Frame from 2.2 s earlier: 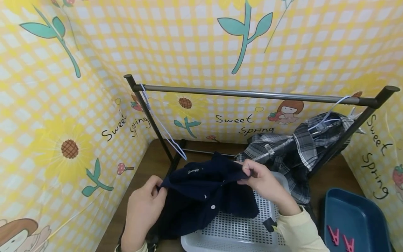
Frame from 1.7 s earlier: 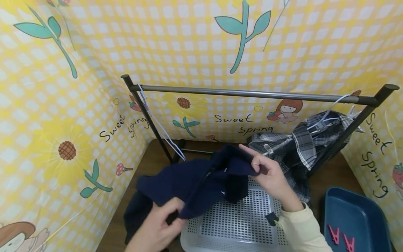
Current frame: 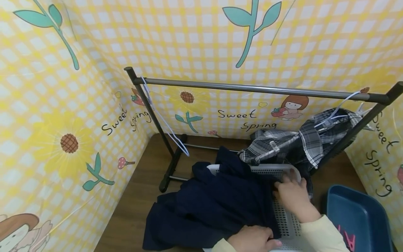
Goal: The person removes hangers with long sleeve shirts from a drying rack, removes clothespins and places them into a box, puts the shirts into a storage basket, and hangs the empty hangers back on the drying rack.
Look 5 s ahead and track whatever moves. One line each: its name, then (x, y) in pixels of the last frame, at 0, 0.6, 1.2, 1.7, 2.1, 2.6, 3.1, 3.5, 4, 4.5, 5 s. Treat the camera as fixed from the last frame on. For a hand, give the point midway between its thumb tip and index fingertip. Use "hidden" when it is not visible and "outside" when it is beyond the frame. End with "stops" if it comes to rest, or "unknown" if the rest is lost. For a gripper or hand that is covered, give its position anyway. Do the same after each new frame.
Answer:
navy long sleeve shirt: (214, 206) (214, 209) (211, 204) (209, 201) (217, 203) (224, 201) (228, 202) (227, 201) (231, 203) (232, 204) (235, 204)
white perforated storage basket: (257, 213) (258, 212) (247, 212) (244, 213) stops
right hand: (268, 188) (291, 202) (284, 202) (280, 202) stops

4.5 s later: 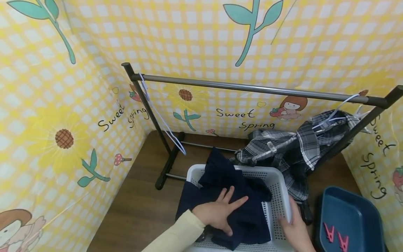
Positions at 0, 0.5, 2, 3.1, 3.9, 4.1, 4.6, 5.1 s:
navy long sleeve shirt: (228, 203) (231, 203) (231, 205) (235, 207) (229, 207) (229, 207) (235, 207) (239, 208)
left hand: (233, 213) (238, 215) (212, 158) (217, 194) (172, 205) (175, 201) (206, 199) (223, 197)

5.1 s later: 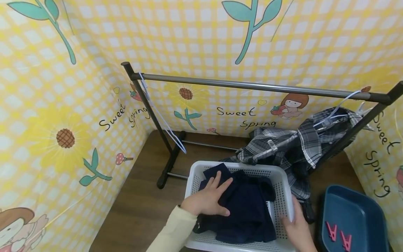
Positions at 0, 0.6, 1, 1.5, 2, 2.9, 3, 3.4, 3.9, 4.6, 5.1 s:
gray plaid shirt: (302, 144) (302, 144) (302, 144) (302, 144) (305, 144) (307, 144) (307, 144) (304, 142) (295, 138) (277, 137) (267, 138)
light blue wire hanger: (332, 115) (332, 115) (332, 115) (332, 115) (332, 115) (327, 116) (326, 116) (322, 114) (305, 106) (274, 105) (260, 109)
white clothespin: (360, 109) (360, 109) (360, 109) (360, 109) (360, 109) (360, 111) (359, 111) (354, 109) (344, 105) (323, 102) (308, 103)
white clothespin: (273, 144) (273, 144) (273, 144) (273, 144) (273, 144) (263, 136) (263, 135) (256, 130) (236, 127) (211, 129) (202, 132)
left hand: (223, 196) (227, 204) (230, 191) (240, 159) (262, 152) (254, 145) (253, 145) (245, 141) (228, 137) (207, 136) (197, 138)

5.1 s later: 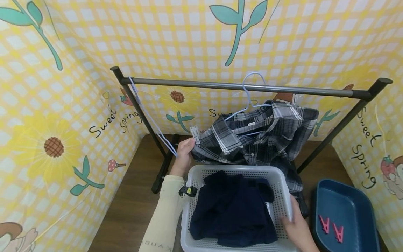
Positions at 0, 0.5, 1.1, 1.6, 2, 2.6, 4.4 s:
gray plaid shirt: (259, 137) (258, 145) (259, 155) (260, 161) (259, 163) stops
light blue wire hanger: (251, 109) (253, 126) (261, 137) (259, 143) (256, 148) (257, 154) (251, 151)
white clothespin: (296, 102) (301, 121) (308, 135) (306, 149) (303, 155) (304, 164) (334, 223)
white clothespin: (195, 134) (196, 142) (201, 148) (207, 148) (212, 149) (212, 150) (207, 150)
left hand: (191, 141) (191, 148) (194, 156) (199, 155) (203, 158) (200, 160) (198, 160)
right hand: (276, 202) (278, 199) (320, 151) (310, 162) (306, 167) (295, 159) (339, 208)

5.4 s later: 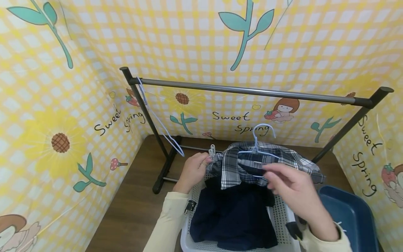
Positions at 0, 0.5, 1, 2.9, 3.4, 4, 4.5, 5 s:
gray plaid shirt: (259, 167) (268, 166) (270, 166) (261, 165) (261, 166) (262, 166) (262, 168) (258, 170)
light blue wire hanger: (257, 153) (261, 154) (265, 155) (257, 152) (256, 153) (257, 153) (258, 159) (257, 160)
white clothespin: (212, 152) (215, 152) (218, 151) (342, 203) (333, 209) (323, 215) stops
right hand: (258, 170) (215, 155) (209, 150) (338, 198) unknown

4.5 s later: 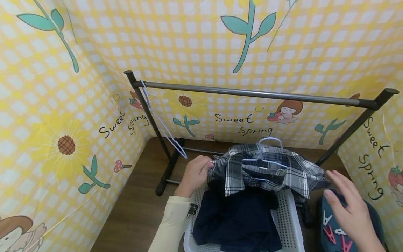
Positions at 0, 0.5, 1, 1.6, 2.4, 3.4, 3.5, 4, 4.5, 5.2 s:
gray plaid shirt: (264, 171) (261, 173) (259, 173) (258, 173) (252, 175) (254, 176) (254, 176) (261, 182) stops
light blue wire hanger: (261, 161) (260, 162) (254, 159) (242, 164) (230, 164) (231, 163) (231, 164) (242, 171) (255, 164) (292, 153)
left hand: (206, 165) (204, 166) (205, 167) (209, 169) (213, 164) (205, 162) (207, 162) (214, 165) (207, 160) (201, 155)
right hand: (317, 178) (301, 184) (299, 179) (286, 180) (276, 180) (293, 181) (291, 180) (286, 183) (311, 176) (358, 174)

